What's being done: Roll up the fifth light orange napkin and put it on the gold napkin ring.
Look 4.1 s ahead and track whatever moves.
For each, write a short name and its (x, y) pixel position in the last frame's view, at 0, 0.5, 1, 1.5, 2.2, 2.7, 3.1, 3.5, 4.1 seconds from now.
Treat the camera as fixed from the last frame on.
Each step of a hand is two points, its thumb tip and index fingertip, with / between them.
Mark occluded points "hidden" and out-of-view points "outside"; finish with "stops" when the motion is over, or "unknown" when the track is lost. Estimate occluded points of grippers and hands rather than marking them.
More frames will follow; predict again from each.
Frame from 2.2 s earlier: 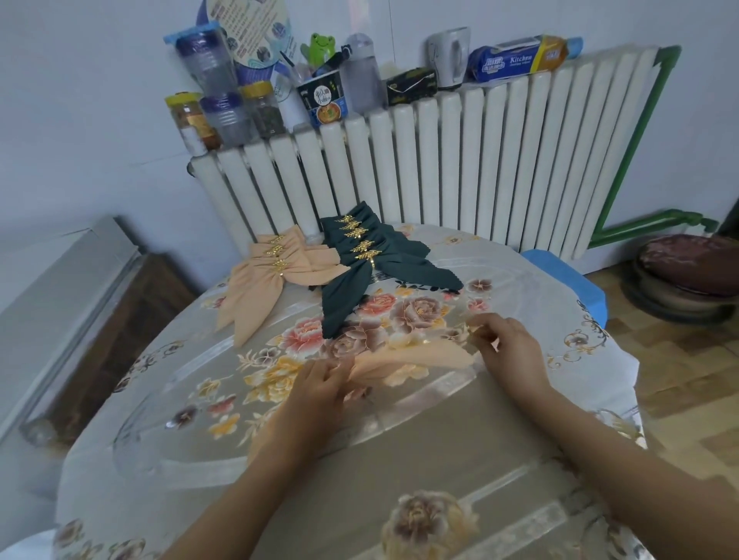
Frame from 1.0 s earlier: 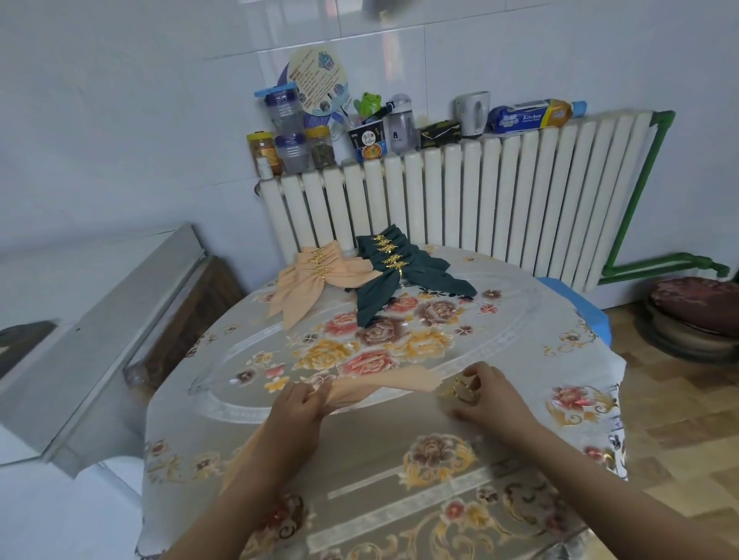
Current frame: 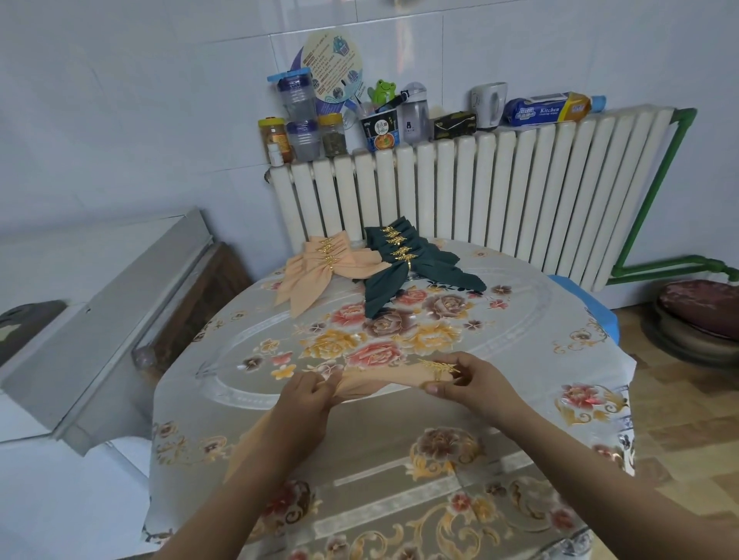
light orange cloth napkin: (346, 384) (358, 400) (374, 404) (382, 412) (377, 437) (380, 438) (382, 422) (380, 427) (389, 427)
gold leaf napkin ring: (442, 369) (428, 395) (410, 398) (407, 410) (406, 411) (409, 415) (408, 422) (409, 428) (403, 433)
left hand: (334, 396)/(336, 377) (345, 408)/(358, 383) (356, 418)/(372, 387) (368, 432)/(378, 401) (388, 403)/(398, 402) (391, 409)/(402, 403) (406, 439)/(400, 407) (405, 442)/(397, 420) (420, 450)/(406, 405)
right hand: (425, 386)/(429, 356) (415, 420)/(410, 388) (393, 422)/(400, 405) (395, 421)/(403, 406) (397, 430)/(394, 393) (398, 432)/(399, 403) (397, 438)/(398, 408) (412, 446)/(400, 412) (406, 448)/(401, 419)

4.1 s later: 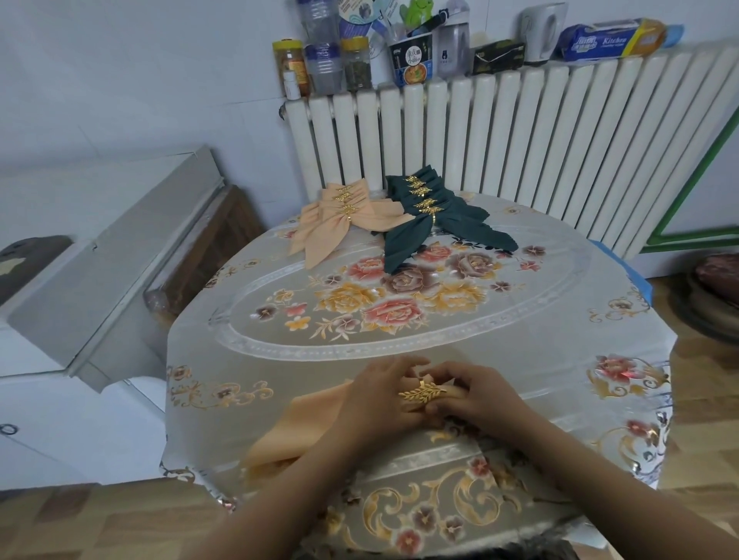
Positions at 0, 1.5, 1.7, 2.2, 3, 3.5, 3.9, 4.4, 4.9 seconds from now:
light orange cloth napkin: (409, 387) (398, 395) (388, 394) (365, 401) (366, 395) (368, 396) (394, 397) (402, 390) (395, 387)
gold leaf napkin ring: (423, 394) (385, 392) (378, 394) (377, 391) (378, 388) (382, 386) (382, 390) (386, 391) (396, 377)
left hand: (441, 412)/(428, 366) (385, 406)/(372, 366) (374, 404)/(366, 375) (354, 386)/(364, 376) (361, 391)/(369, 380) (370, 416)/(372, 403) (393, 402)/(386, 376) (404, 404)/(389, 363) (368, 368)/(346, 348)
right hand: (426, 408)/(421, 379) (423, 395)/(418, 369) (397, 405)/(394, 361) (378, 399)/(372, 378) (376, 395)/(372, 375) (381, 388)/(382, 360) (410, 380)/(416, 377) (414, 368)/(413, 369) (425, 363)/(420, 364)

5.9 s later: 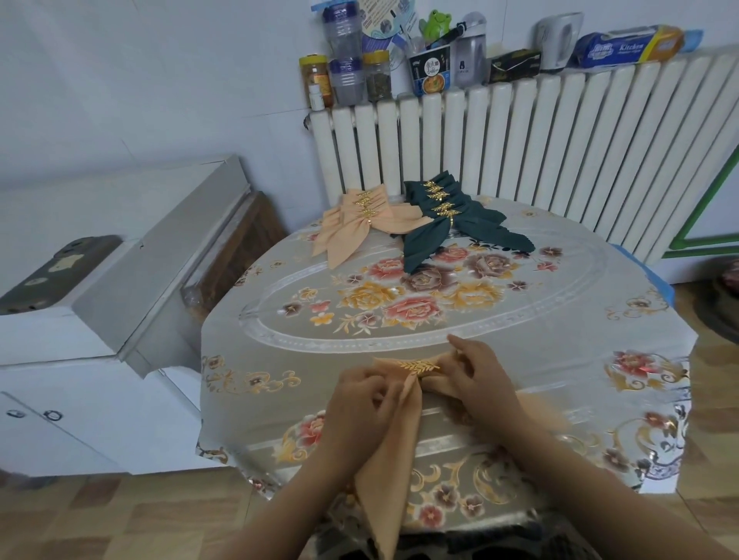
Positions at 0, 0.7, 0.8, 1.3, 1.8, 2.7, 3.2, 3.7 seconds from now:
light orange cloth napkin: (412, 381) (415, 354) (413, 350) (412, 336) (403, 332) (384, 257) (368, 228) (368, 227)
gold leaf napkin ring: (419, 367) (419, 344) (412, 341) (406, 322) (395, 318) (383, 241) (368, 219) (369, 222)
left hand: (404, 385)/(393, 397) (417, 344)/(394, 337) (420, 346)/(386, 329) (419, 322)/(395, 323) (404, 320)/(389, 321) (350, 249)/(347, 253) (343, 222)/(346, 225) (360, 222)/(354, 227)
right hand: (439, 360)/(439, 338) (456, 330)/(454, 343) (449, 326)/(443, 332) (417, 348)/(421, 323) (422, 340)/(420, 318) (414, 231)/(412, 244) (391, 205)/(394, 218) (386, 227)/(384, 222)

